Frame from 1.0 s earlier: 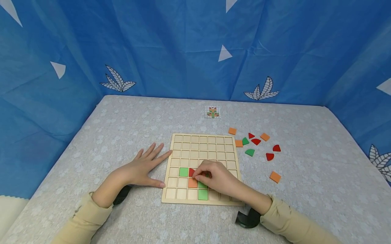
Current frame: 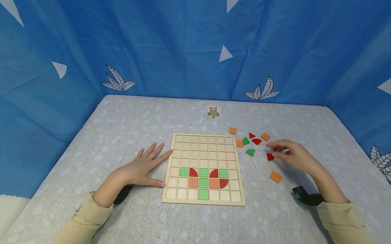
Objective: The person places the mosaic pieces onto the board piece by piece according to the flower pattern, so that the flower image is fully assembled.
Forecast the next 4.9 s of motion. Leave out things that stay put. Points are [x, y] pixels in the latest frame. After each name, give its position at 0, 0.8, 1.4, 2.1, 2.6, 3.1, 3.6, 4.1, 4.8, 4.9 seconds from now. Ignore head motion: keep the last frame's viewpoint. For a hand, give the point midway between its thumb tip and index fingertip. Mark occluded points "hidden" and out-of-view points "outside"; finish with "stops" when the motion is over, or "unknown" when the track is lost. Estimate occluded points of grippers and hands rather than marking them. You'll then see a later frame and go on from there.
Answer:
red quarter-circle tile: [270, 157] [267, 157] [268, 156] [253, 149] [229, 152] [197, 163] [184, 179] [184, 183] stops
right hand: [270, 152] [268, 158] [270, 158] [257, 148] [231, 150] [199, 163] [185, 178] [184, 182] [180, 187] [180, 187]

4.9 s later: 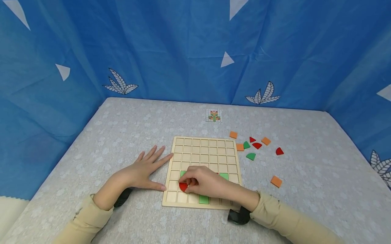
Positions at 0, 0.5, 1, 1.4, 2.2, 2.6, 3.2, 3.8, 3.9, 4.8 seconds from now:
right hand: [180, 190] [180, 191] [180, 190] [180, 188] [187, 183] [199, 172] [262, 165] [276, 178] [276, 180] [278, 181]

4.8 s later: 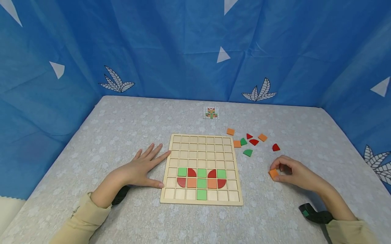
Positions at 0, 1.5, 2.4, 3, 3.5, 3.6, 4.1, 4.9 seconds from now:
orange square tile: [274, 174] [221, 151] [203, 160] [202, 163] stops
right hand: [274, 177] [225, 150] [204, 158] [203, 162] [218, 153] [226, 150] [251, 150] [249, 153]

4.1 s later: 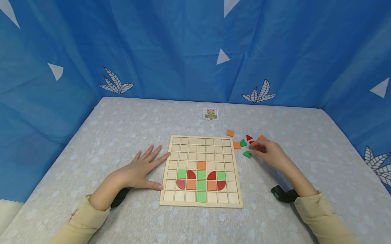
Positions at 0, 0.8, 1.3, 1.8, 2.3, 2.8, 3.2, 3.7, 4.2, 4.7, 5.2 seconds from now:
green quarter-circle tile: [247, 155] [250, 152] [243, 149] [213, 147] [196, 155] [193, 160] [193, 162] stops
right hand: [251, 151] [249, 154] [241, 148] [212, 147] [195, 154] [191, 159] [190, 161] [192, 163] [194, 164] [196, 165] [230, 144]

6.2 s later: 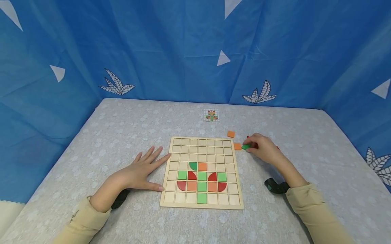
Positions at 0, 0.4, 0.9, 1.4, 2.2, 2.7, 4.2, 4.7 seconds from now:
green quarter-circle tile: [246, 146] [247, 147] [247, 144] [234, 151] [213, 163] [211, 165] stops
right hand: [246, 149] [247, 149] [246, 146] [234, 150] [216, 161] [213, 163] [238, 143] [238, 146]

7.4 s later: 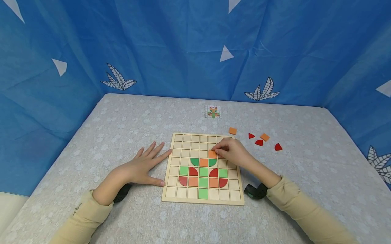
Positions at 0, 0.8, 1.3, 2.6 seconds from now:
orange square tile: [232, 131] [232, 131] [232, 131] [218, 139]
right hand: [213, 152] [233, 130] [233, 131] [221, 138]

